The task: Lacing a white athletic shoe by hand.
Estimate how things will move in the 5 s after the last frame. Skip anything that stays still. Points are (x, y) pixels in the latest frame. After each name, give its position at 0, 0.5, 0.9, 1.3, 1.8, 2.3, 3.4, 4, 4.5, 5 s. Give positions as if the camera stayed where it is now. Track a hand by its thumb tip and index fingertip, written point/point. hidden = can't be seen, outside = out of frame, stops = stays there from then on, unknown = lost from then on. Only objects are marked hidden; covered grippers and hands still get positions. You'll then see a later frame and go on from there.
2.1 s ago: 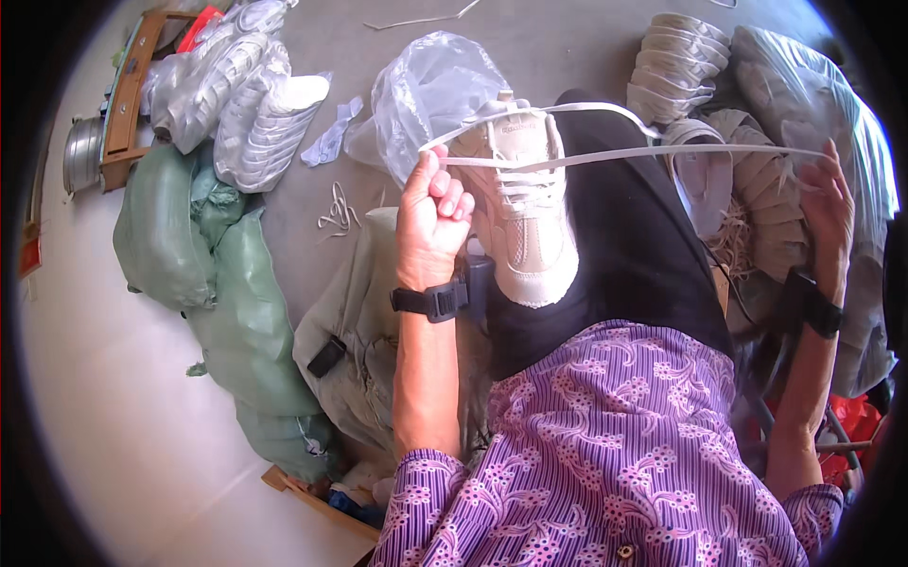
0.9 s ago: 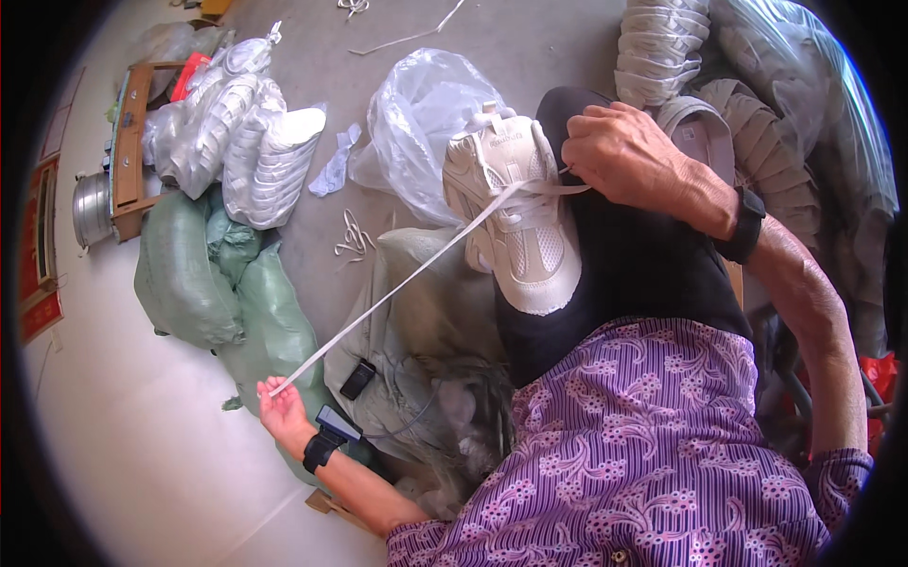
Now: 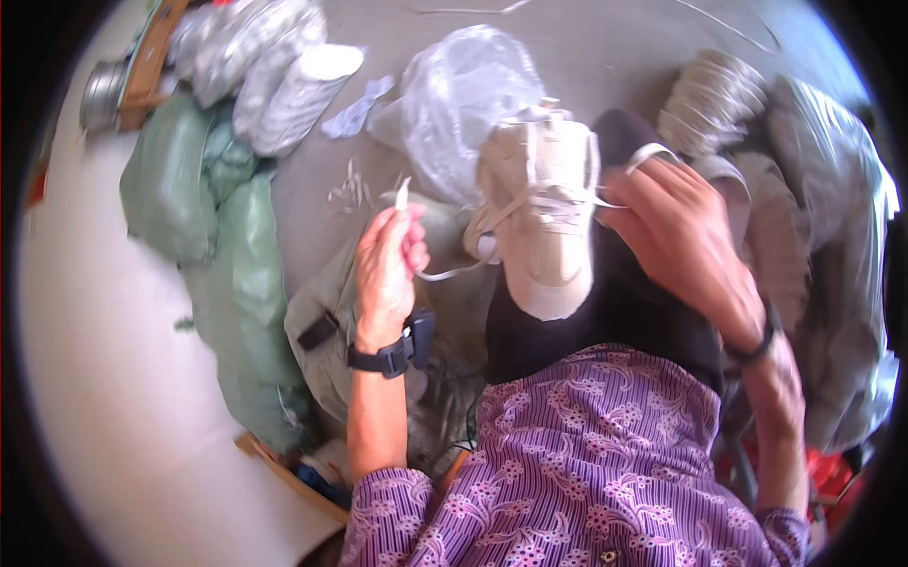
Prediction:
white athletic shoe: (542, 213) (542, 213) (542, 213) (542, 213) (542, 213) (542, 213) (556, 213) (558, 214) (563, 215) (549, 209)
white flat shoelace: (536, 196) (568, 189) (568, 188) (568, 182) (576, 192) (560, 187) (566, 185) (558, 195) (568, 205) (548, 176)
left hand: (409, 206)/(425, 204) (452, 224)/(467, 229) (459, 233)/(474, 239) (474, 242)/(487, 249) (476, 245)/(489, 248) (490, 166)/(497, 170) (532, 163)/(527, 177) (521, 168)/(525, 187) (531, 173)/(534, 190) (326, 156)/(340, 136)

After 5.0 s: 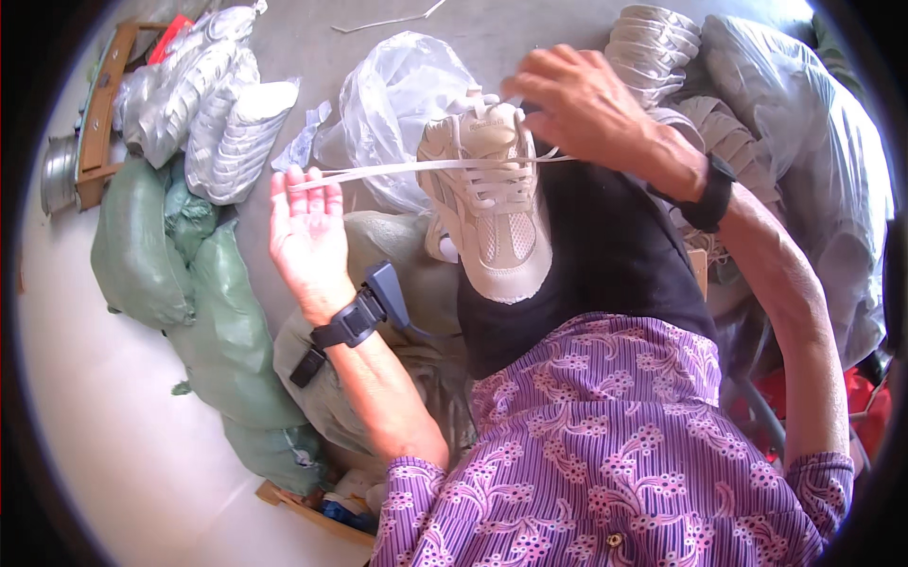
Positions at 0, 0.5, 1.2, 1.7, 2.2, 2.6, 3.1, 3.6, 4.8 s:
white flat shoelace: (480, 166) (490, 160) (528, 156) (526, 156) (527, 155) (526, 154) (530, 145) (524, 138) (539, 154)
left hand: (270, 197)/(279, 175) (309, 187)/(335, 165) (484, 149)/(493, 156) (526, 146)/(529, 160) (523, 156)/(522, 172) (523, 153)/(520, 167) (520, 155)/(518, 164) (516, 156)/(511, 158) (530, 163)/(526, 169)
right hand: (535, 118)/(519, 97) (643, 76)/(649, 72) (681, 87)/(683, 83) (551, 164)/(543, 155) (550, 158)/(541, 152) (546, 154)/(539, 149) (550, 154)/(545, 151) (543, 155)/(544, 149) (536, 110)/(528, 118)

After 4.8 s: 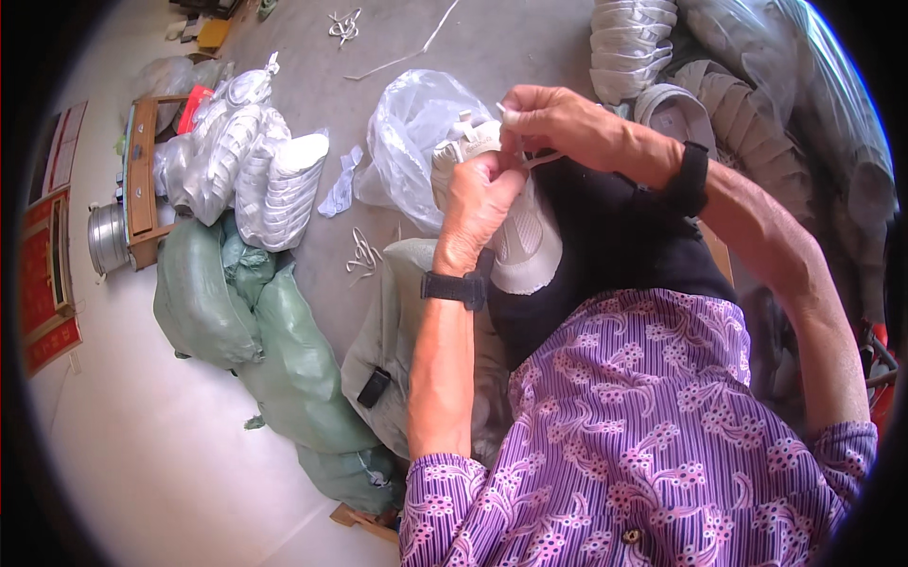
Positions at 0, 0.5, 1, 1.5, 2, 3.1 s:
white flat shoelace: (525, 159) (532, 151) (518, 160) (487, 176) (457, 183) (501, 181)
left hand: (521, 169)/(522, 176) (518, 154)/(522, 156) (499, 153)/(494, 150) (416, 155)/(423, 152) (319, 228)/(318, 216) (481, 172)/(477, 162)

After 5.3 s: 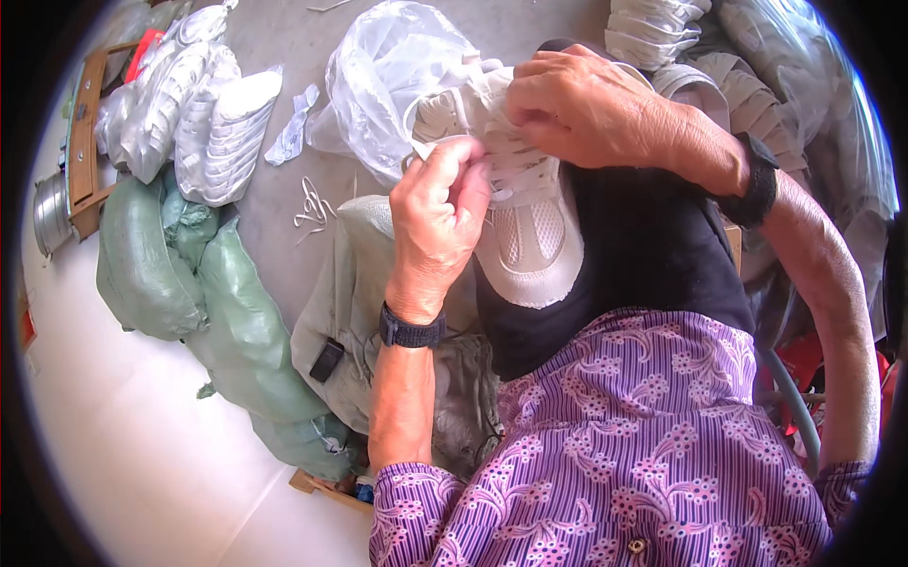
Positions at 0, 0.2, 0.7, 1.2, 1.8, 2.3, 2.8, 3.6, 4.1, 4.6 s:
white flat shoelace: (511, 156) (508, 157) (508, 155) (509, 146) (499, 113) (502, 107) (493, 95) (504, 144) (502, 152) (491, 141)
left hand: (479, 163)/(478, 156) (479, 157)/(480, 148) (475, 169)/(471, 155) (502, 146)/(489, 133) (538, 134)/(527, 127) (539, 136)/(533, 133) (521, 124)/(516, 111) (452, 113)/(443, 92) (459, 129)/(457, 123) (401, 131)/(401, 138)
right hand: (540, 121)/(539, 112) (532, 133)/(534, 123) (534, 117)/(531, 107) (411, 19)/(417, 43) outside outside unknown

